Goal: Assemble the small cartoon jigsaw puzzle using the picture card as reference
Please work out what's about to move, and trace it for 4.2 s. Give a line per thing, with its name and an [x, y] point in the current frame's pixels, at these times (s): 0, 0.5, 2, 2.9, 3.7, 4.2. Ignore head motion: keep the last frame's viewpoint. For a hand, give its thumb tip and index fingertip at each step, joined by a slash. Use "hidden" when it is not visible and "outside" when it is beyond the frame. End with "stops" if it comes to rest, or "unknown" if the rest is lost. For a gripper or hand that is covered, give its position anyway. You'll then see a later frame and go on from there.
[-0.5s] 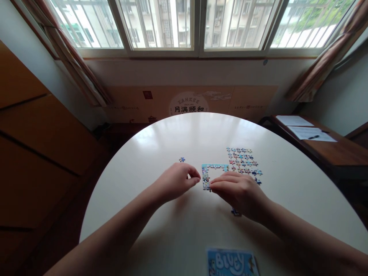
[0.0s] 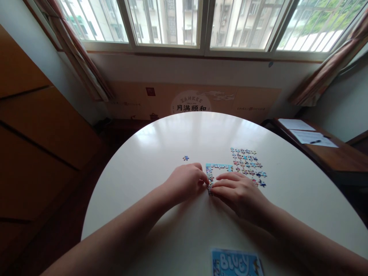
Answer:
left hand: [202, 184]/[210, 187] [201, 186]/[210, 189] [210, 183]/[210, 183] [194, 159]/[184, 166] [196, 156]/[181, 167] [184, 143]/[173, 161]
right hand: [217, 192]/[210, 193] [216, 193]/[209, 193] [238, 182]/[228, 186] [237, 189]/[225, 194] [244, 186]/[230, 186] [248, 187]/[236, 188]

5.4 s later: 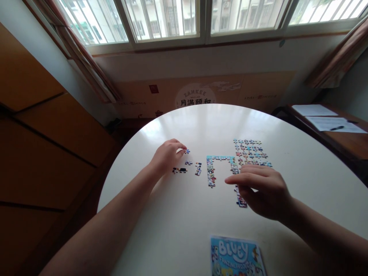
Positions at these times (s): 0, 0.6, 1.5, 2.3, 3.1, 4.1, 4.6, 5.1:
white and purple jigsaw edge piece: [189, 163] [188, 164] [216, 187] [216, 184] [211, 189] [213, 188] stops
left hand: [184, 150]/[187, 151] [185, 164]/[186, 165] [214, 189]/[214, 181] [200, 170]/[206, 170] [202, 178]/[212, 186] [207, 184]/[209, 185] stops
right hand: [239, 182]/[228, 187] [237, 182]/[225, 188] [223, 191]/[220, 191] [220, 188]/[216, 190] [219, 191]/[212, 193] [222, 191]/[218, 193] [223, 192]/[220, 193] [222, 189]/[220, 191]

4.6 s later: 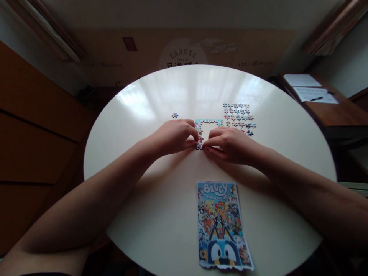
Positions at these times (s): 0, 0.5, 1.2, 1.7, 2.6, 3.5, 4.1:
blue jigsaw edge piece: [175, 116] [175, 116] [175, 116] [175, 116] [173, 116] [200, 129] [203, 133]
left hand: [195, 144]/[197, 144] [194, 143]/[198, 144] [186, 121]/[180, 125] [168, 109]/[162, 113] [171, 118]/[172, 117] [200, 128]/[201, 126] [202, 133]/[204, 129]
right hand: [207, 149]/[204, 151] [207, 148]/[205, 149] [212, 132]/[226, 142] [219, 132]/[237, 140] [218, 134]/[236, 142] [208, 139]/[204, 137] [206, 137]/[209, 139]

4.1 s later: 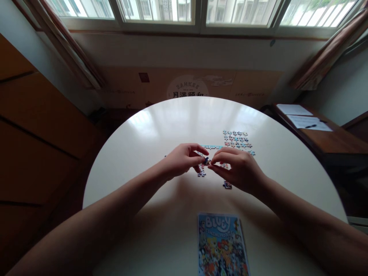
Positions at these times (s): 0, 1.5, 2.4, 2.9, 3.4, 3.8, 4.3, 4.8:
blue jigsaw edge piece: [207, 161] [200, 179] stops
left hand: [206, 161]/[208, 157] [199, 170]/[200, 170] [201, 175]/[201, 173] [175, 131]/[165, 143] [176, 146]/[180, 148] [172, 145]/[174, 148] [194, 160]/[185, 164] [186, 164]/[183, 166]
right hand: [210, 166]/[213, 167] [207, 181]/[201, 185] [209, 182]/[205, 185] [220, 166]/[233, 178] [221, 165]/[239, 178] [218, 169]/[235, 181] [217, 169]/[235, 179] [222, 162]/[241, 174]

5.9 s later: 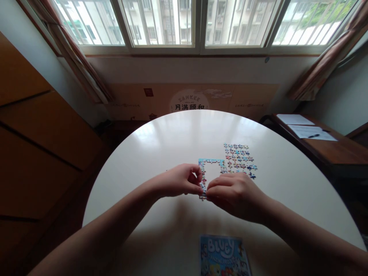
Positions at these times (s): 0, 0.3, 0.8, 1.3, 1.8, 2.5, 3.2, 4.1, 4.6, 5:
jigsaw corner piece: [204, 195] [207, 198] [202, 203] [202, 202] [203, 202] stops
dark blue and orange jigsaw piece: [191, 167] [191, 167] [191, 167] [191, 167] [191, 167] [191, 167] [191, 167] [188, 161] [208, 171] [214, 175]
left hand: [206, 196]/[200, 184] [198, 188]/[194, 183] [198, 191]/[195, 189] [200, 192]/[194, 190] [201, 197]/[195, 194] [170, 161]/[162, 163] [181, 165]/[184, 165] [191, 164]/[194, 159] [210, 170]/[209, 169] [215, 175]/[215, 171]
right hand: [210, 195]/[208, 200] [211, 198]/[209, 203] [208, 203]/[205, 207] [208, 203]/[205, 207] [212, 205]/[211, 211] [215, 202]/[204, 208] [224, 183]/[214, 187] [224, 181]/[213, 183] [216, 182]/[214, 178] [213, 182]/[217, 182]

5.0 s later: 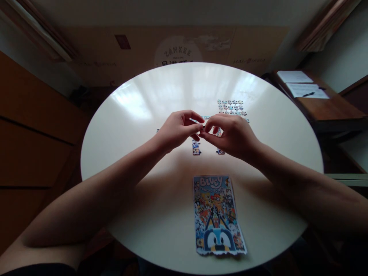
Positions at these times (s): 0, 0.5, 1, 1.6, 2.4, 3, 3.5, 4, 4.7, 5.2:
dark blue and orange jigsaw piece: [202, 127] [200, 126] [199, 131] [197, 147] [192, 149] [196, 145] stops
partly assembled jigsaw border: [205, 117] [205, 117] [205, 117] [205, 117] [205, 117] [205, 117] [202, 117] [199, 117] [196, 116] [195, 116]
left hand: [203, 128]/[204, 124] [201, 133]/[200, 127] [201, 138]/[200, 133] [191, 141]/[186, 140] [191, 150]/[184, 148] [195, 149]/[185, 150] [203, 152]/[202, 125] [201, 154]/[198, 128] [193, 141]/[190, 119] [155, 130]/[159, 129]
right hand: [202, 134]/[206, 134] [204, 133]/[204, 133] [203, 138]/[201, 139] [208, 148]/[211, 156] [205, 152]/[209, 159] [223, 139]/[224, 143] [226, 144]/[219, 143] [222, 146]/[219, 146] [217, 146]/[214, 146] [219, 139]/[211, 142]

